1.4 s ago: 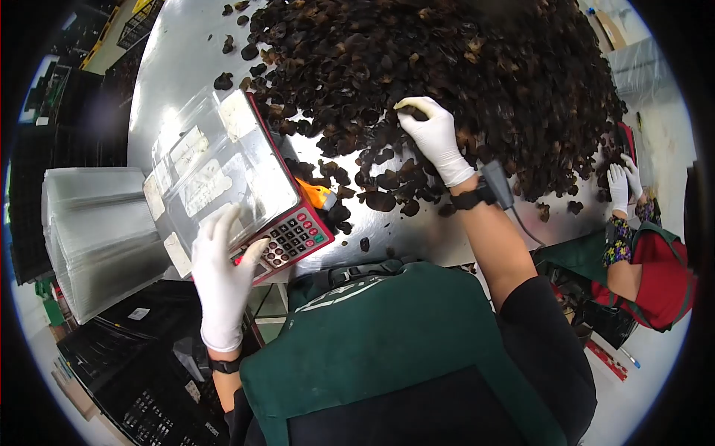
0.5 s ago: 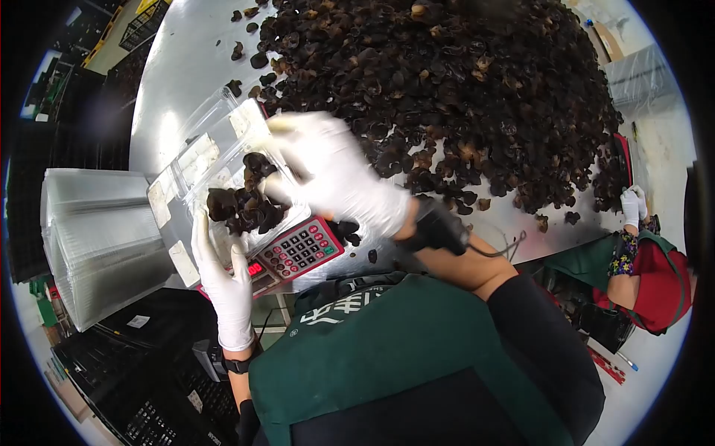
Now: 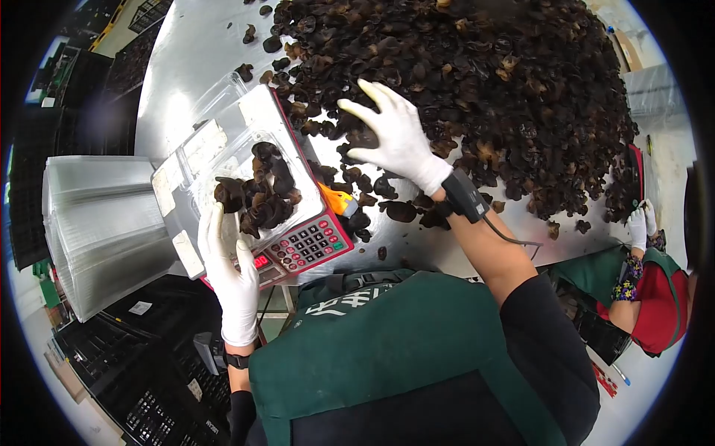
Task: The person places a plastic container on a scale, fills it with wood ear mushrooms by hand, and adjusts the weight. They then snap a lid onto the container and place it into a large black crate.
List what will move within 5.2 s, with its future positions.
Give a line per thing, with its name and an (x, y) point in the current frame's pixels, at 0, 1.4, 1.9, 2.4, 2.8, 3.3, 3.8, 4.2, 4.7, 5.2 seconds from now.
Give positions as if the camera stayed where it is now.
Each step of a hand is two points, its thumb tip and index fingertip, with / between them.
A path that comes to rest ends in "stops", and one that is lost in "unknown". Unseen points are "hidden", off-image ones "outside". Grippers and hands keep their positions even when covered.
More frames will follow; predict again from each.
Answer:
clear plastic clamshell container: (244, 173) (225, 175) (226, 166) (238, 170) stops
handful of wood ear mushrooms: hidden (244, 168) (238, 193) (258, 184) stops
small mushroom scrap: hidden hidden hidden hidden hidden hidden (502, 171) (520, 250) hidden hidden
left hand: (236, 242)/(218, 207) (220, 219)/(203, 198) (231, 233)/(207, 217) (219, 214)/(216, 208) (228, 216)/(221, 198) (228, 215)/(223, 197) (227, 213)/(223, 202) (226, 214)/(223, 206) (230, 225)/(228, 205) (226, 226)/(223, 202)
right hand: (353, 145)/(349, 106) (217, 212)/(211, 190) (227, 232)/(198, 208) (430, 155)/(428, 145) (413, 139)/(415, 132) (464, 146)/(461, 137) (505, 183)/(503, 173) (526, 252)/(524, 245) (480, 151)/(487, 142) (495, 156)/(496, 144)

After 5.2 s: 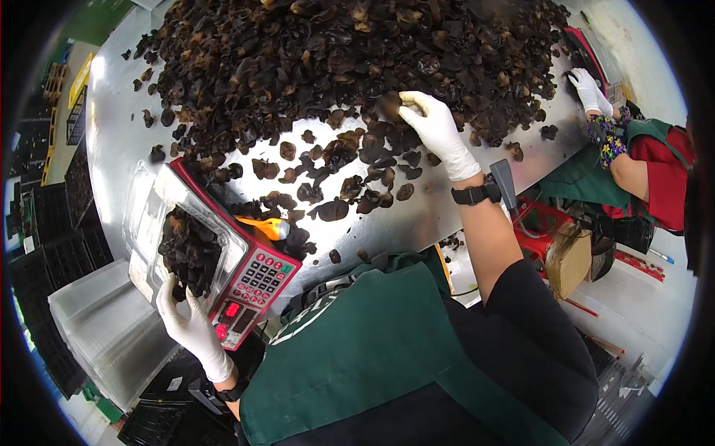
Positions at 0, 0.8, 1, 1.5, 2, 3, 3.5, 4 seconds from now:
handful of wood ear mushrooms: (393, 107) (369, 138) (386, 129) (352, 122) (329, 116) (213, 213) stops
left hand: (186, 293)/(172, 276) (190, 296)/(166, 275) (192, 295)/(166, 277) (190, 302)/(161, 288) (194, 314)/(168, 301) (173, 315)/(145, 307) (142, 334)/(123, 328) (168, 248)/(155, 242)
right hand: (400, 110)/(398, 97) (365, 154)/(366, 127) (366, 133)/(369, 123) (336, 133)/(331, 123) (296, 127)/(290, 134) (152, 202)/(151, 202) (305, 141)/(309, 135) (293, 165)/(290, 155)

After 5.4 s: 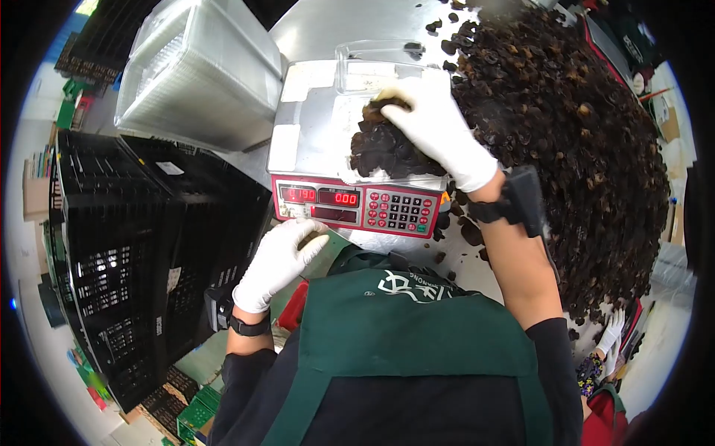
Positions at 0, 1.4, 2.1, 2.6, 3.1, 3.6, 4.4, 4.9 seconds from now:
small bunch of wood ear mushrooms: (391, 108) (505, 176) (490, 187) (494, 178) (485, 200) (450, 201) (483, 199) (476, 190)
left hand: (326, 241)/(322, 233) (367, 167)/(373, 141) (371, 100)/(368, 91) (357, 92)/(362, 79) (359, 70)/(335, 50) (329, 91)/(332, 59) (335, 146)/(338, 120) (347, 139)/(347, 118)
right hand: (386, 110)/(383, 97) (508, 145)/(487, 143) (476, 149)/(454, 133) (500, 143)/(475, 138) (482, 191)/(460, 172) (435, 213)/(421, 173) (465, 174)/(462, 185) (461, 159)/(455, 173)

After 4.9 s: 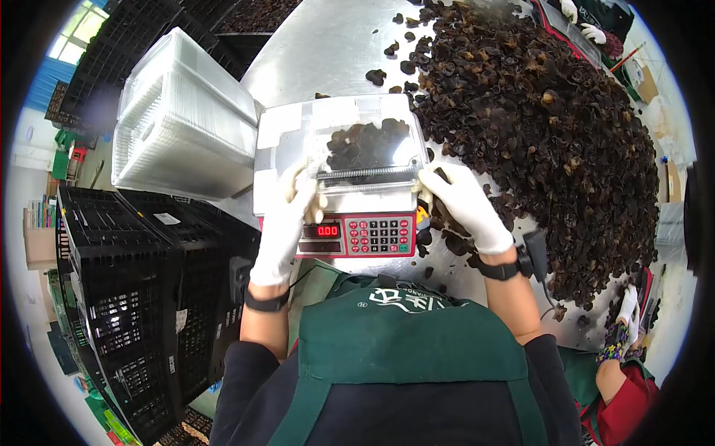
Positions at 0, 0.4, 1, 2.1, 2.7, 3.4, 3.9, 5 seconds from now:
clear plastic clamshell container: (366, 156) (370, 158) (364, 150) (364, 150) (365, 153) (393, 143) (273, 198) hidden
small bunch of wood ear mushrooms: (442, 203) (448, 210) (468, 206) (401, 139) hidden hidden hidden (452, 252)
left hand: (313, 179)/(313, 158) (325, 203)/(322, 178) (298, 186)/(272, 151) (256, 175)/(238, 147) (299, 129)/(293, 91) (332, 204)/(313, 157) (167, 389)/(122, 283) (121, 223)/(87, 191)
right hand: (423, 177)/(421, 191) (431, 175)/(425, 197) (454, 174)/(444, 179) (382, 143)/(380, 120) (459, 151)/(451, 147) (434, 172)/(438, 182) (334, 258)/(354, 233) (442, 214)/(429, 222)

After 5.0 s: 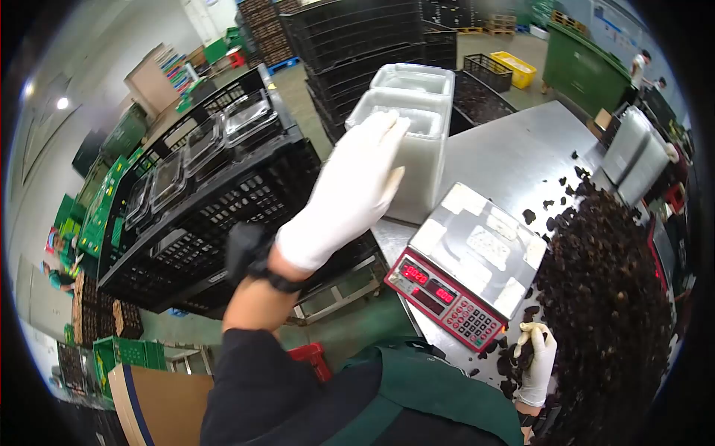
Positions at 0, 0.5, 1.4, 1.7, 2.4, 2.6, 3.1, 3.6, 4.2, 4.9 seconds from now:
clear plastic clamshell container: (402, 100) (424, 95) (481, 248) (480, 239) (480, 239) (480, 239) (481, 237) (483, 238) (486, 246) (493, 254)
small bunch of wood ear mushrooms: (523, 355) (526, 371) (519, 324) (491, 249) (485, 259) (485, 259) (485, 259) (485, 259) (485, 259) hidden
handful of wood ear mushrooms: hidden hidden hidden hidden hidden hidden (530, 361) (519, 346) (554, 330) (487, 270)
left hand: (394, 167)/(407, 123) (402, 136)/(399, 127) (465, 300)/(476, 274) (407, 318)/(415, 304) (418, 321)/(427, 312) (442, 304)/(460, 290) (479, 285)/(498, 267) (472, 286)/(491, 270) (467, 268)/(479, 260) (468, 274)/(484, 243)
right hand: (536, 326)/(524, 328) (533, 352)/(524, 352) (518, 307)/(508, 311) (477, 247)/(476, 251) (538, 262)/(550, 244) (560, 346)/(579, 332) (515, 369)/(549, 353) (511, 358)/(524, 347) (576, 313)/(562, 306) (542, 311)/(561, 296)

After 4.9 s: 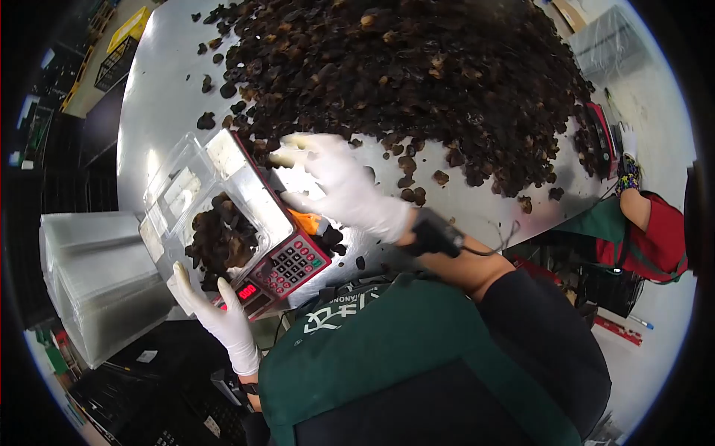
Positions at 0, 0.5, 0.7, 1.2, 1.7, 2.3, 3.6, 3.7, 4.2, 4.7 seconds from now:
handful of wood ear mushrooms: hidden hidden hidden hidden (338, 80) (369, 147) (318, 211) (316, 210) (199, 253) (198, 256)
left hand: (216, 283)/(177, 268) (235, 300)/(222, 282) (309, 322)/(309, 297) (303, 303)/(306, 281) (302, 296)/(300, 280) (299, 300)/(296, 286) (311, 252)/(296, 232) (299, 256)/(289, 241) (196, 271)/(160, 251) (185, 279)/(149, 260)
right hand: (290, 194)/(282, 153) (401, 154)/(393, 135) (385, 155)/(377, 143) (336, 174)/(333, 163) (332, 97)/(330, 68) (375, 123)/(355, 126) (317, 192)/(299, 194) (315, 192)/(299, 194) (206, 261)/(190, 236) (234, 235)/(180, 217)

